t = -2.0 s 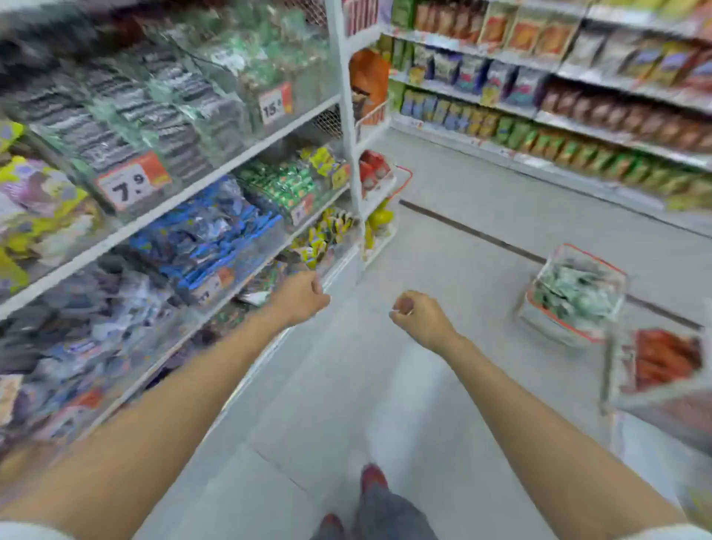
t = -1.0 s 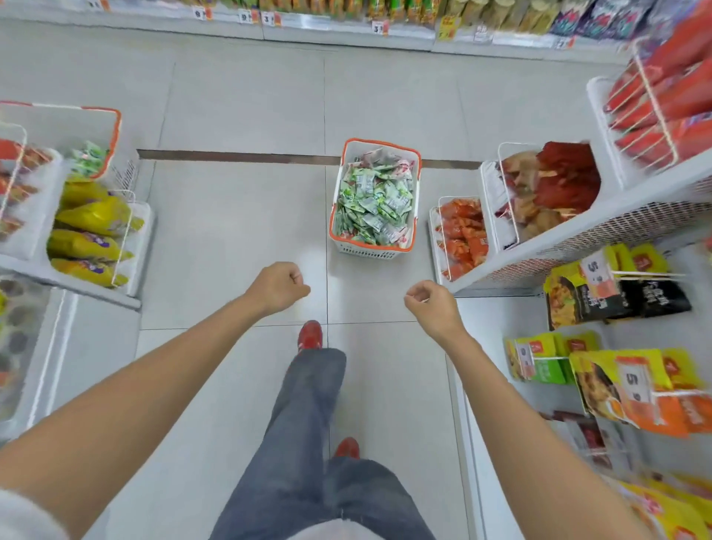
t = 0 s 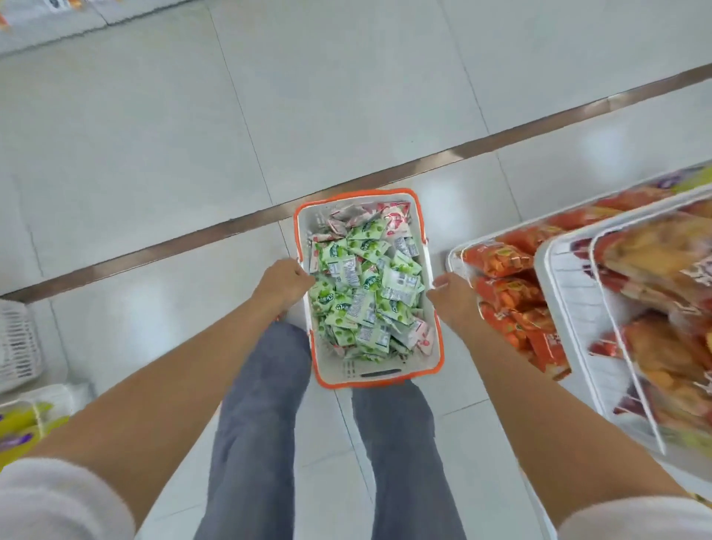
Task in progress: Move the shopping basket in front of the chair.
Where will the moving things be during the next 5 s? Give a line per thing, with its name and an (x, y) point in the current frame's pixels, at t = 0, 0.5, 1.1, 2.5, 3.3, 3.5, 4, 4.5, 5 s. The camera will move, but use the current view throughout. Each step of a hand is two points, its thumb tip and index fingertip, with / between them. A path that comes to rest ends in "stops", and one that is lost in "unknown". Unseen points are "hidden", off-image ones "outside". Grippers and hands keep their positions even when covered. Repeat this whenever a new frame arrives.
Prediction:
white shopping basket with orange handles: (368, 289) (367, 295) (352, 325) outside outside outside outside outside outside
left hand: (310, 279)/(304, 286) (309, 281)/(304, 289) (292, 272)/(298, 252) outside outside outside outside outside outside
right hand: (432, 292)/(435, 284) (425, 294)/(438, 287) (417, 386)/(423, 386) outside outside outside outside outside outside

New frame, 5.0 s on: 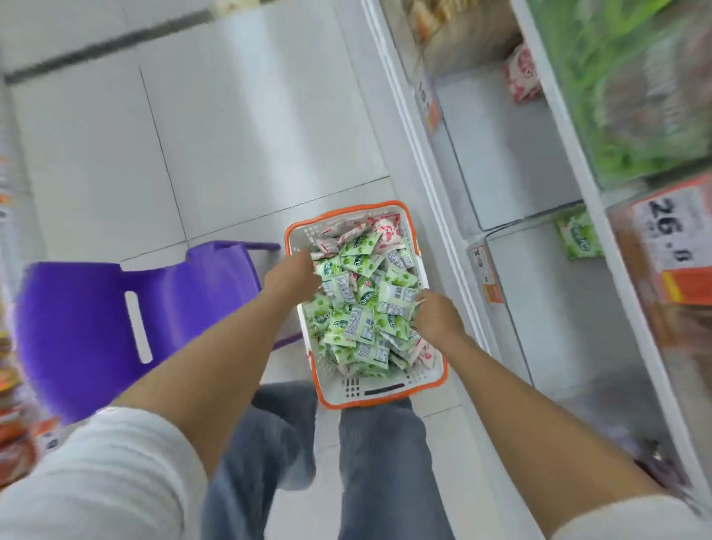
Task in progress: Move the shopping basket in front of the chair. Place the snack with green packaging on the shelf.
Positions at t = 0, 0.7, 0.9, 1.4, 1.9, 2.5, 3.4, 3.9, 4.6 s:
green snack packet: (397, 298) (397, 298) (397, 298) (397, 298) (397, 298) (397, 298) (418, 284) (445, 292) (587, 256)
left hand: (309, 277)/(308, 274) (361, 209)/(358, 213) (367, 220)/(362, 224) (356, 261)/(353, 266) (384, 273)/(375, 274) (375, 264)/(370, 265) (440, 273)/(417, 274) (446, 285)/(465, 263) (566, 221)/(541, 213)
right hand: (425, 315)/(416, 298) (422, 294)/(419, 287) (394, 295)/(388, 297) (372, 325)/(374, 317) (399, 318)/(404, 306) (390, 321)/(399, 314) (426, 284)/(427, 283) (436, 292)/(451, 287) (565, 257)/(588, 261)

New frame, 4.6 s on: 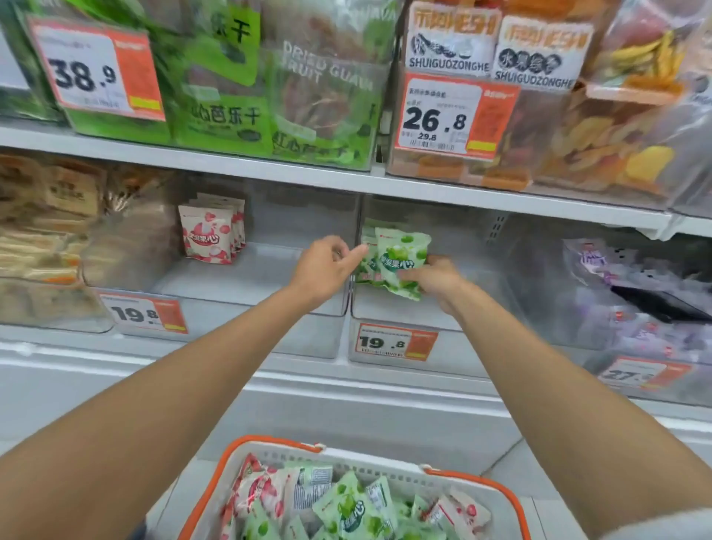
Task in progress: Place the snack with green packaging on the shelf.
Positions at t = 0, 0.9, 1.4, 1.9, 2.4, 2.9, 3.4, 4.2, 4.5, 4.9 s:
green snack packet: (399, 262) (383, 265) stops
green snack packet: (352, 511) (352, 511) (352, 511) (334, 527) (352, 426) (385, 343) (391, 278) (384, 277) stops
left hand: (366, 247)/(347, 265) (361, 272)/(348, 288) (312, 470)/(307, 485) (292, 509)/(291, 518) (352, 401)/(341, 429) (381, 302)/(351, 345) (342, 252)/(329, 285) (345, 256)/(334, 287) (360, 289)/(351, 324) (326, 463)/(322, 476)
right hand: (394, 278)/(403, 269) (410, 282)/(409, 280) (392, 516)/(388, 505) (344, 537)/(364, 531) (357, 448)/(349, 418) (380, 364)/(376, 342) (393, 290)/(397, 280) (382, 285)/(410, 274) (421, 288)/(413, 278) (404, 511)/(394, 491)

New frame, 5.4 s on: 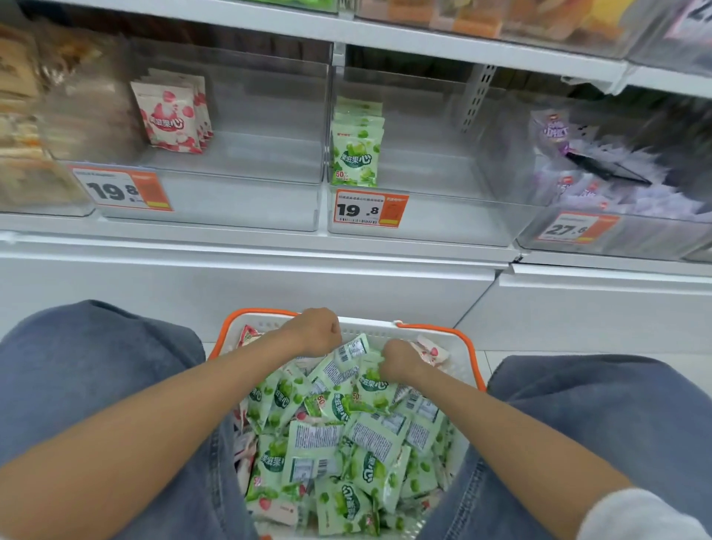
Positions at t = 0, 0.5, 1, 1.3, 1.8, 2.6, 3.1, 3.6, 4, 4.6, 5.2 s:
green snack packet: (374, 382) (357, 295) (387, 120) (364, 166) (357, 167) (356, 159) (356, 178) (342, 167) (352, 162) stops
left hand: (333, 338)/(333, 344) (353, 326)/(350, 295) (312, 154)/(313, 155) (304, 160)/(305, 164) (310, 162)/(312, 165) (314, 172)/(318, 175) (314, 154)/(314, 163) (313, 161)/(315, 165) stops
right hand: (389, 369)/(389, 370) (364, 279)/(362, 274) (399, 101)/(400, 93) (373, 150)/(379, 141) (356, 176)/(381, 162) (372, 184)/(384, 175) (369, 180)/(369, 184) (363, 183)/(338, 138) (362, 170)/(369, 170) (356, 187)/(373, 178) (365, 171)/(383, 177)

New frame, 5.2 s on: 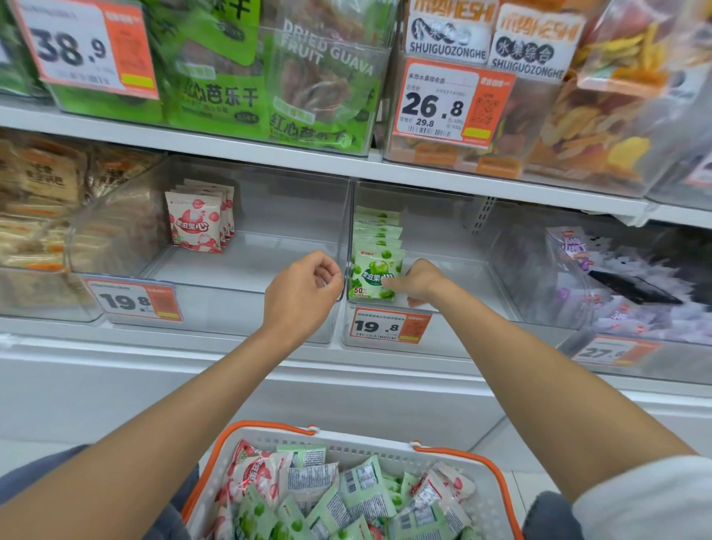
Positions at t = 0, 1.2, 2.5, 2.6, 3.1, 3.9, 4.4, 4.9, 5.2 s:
green snack packet: (375, 275) (377, 254) stops
green snack packet: (421, 523) (421, 523) (400, 259) (388, 266) (379, 282) (376, 282) (380, 279) (373, 282) (374, 283)
left hand: (337, 275)/(339, 280) (351, 488)/(353, 429) (366, 236)/(356, 217) (346, 238)/(339, 227) (344, 241)/(339, 239) (338, 248)/(340, 247) (339, 264)/(340, 264) (333, 259)/(338, 257) (333, 260)/(339, 259)
right hand: (383, 279)/(402, 287) (379, 457)/(375, 458) (411, 248)/(414, 241) (398, 255)/(404, 247) (376, 278)/(393, 284) (377, 297)/(395, 294) (381, 283)/(400, 286) (370, 289)/(389, 286) (374, 283)/(389, 288)

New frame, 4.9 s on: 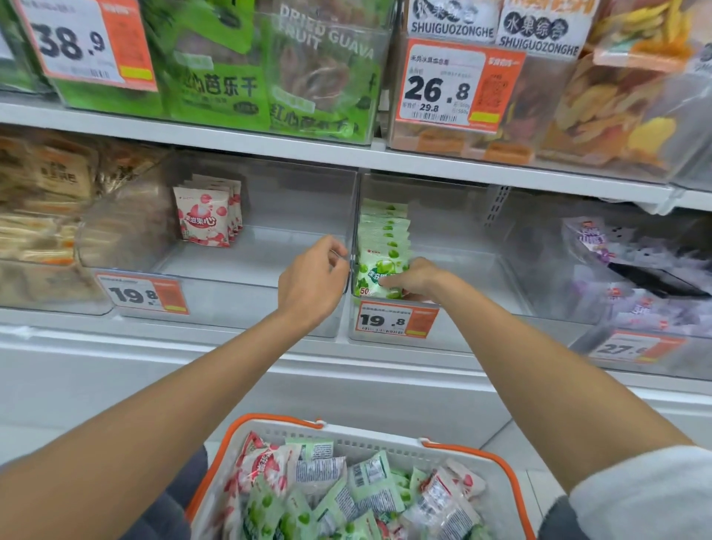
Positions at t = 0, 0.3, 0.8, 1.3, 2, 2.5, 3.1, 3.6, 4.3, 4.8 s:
green snack packet: (358, 529) (358, 529) (358, 529) (358, 529) (378, 408) (410, 247) (382, 276) stops
green snack packet: (374, 482) (374, 482) (374, 482) (374, 482) (374, 482) (374, 482) (374, 482) (374, 482) (365, 479) (358, 420)
left hand: (337, 252)/(343, 250) (338, 253)/(344, 252) (355, 315)/(354, 316) (315, 489)/(324, 491) (371, 430)/(370, 410) (357, 252)/(352, 251) (341, 259)/(344, 259) (350, 282)/(353, 281) (335, 470)/(343, 465) (361, 433)/(363, 412)
right hand: (377, 283)/(397, 280) (381, 277)/(396, 282) (410, 307)/(407, 314) (385, 533)/(381, 539) (377, 392)/(378, 385) (425, 251)/(436, 234) (380, 295)/(402, 283) (411, 280)/(413, 268) (379, 496)/(388, 498) (391, 403)/(393, 391)

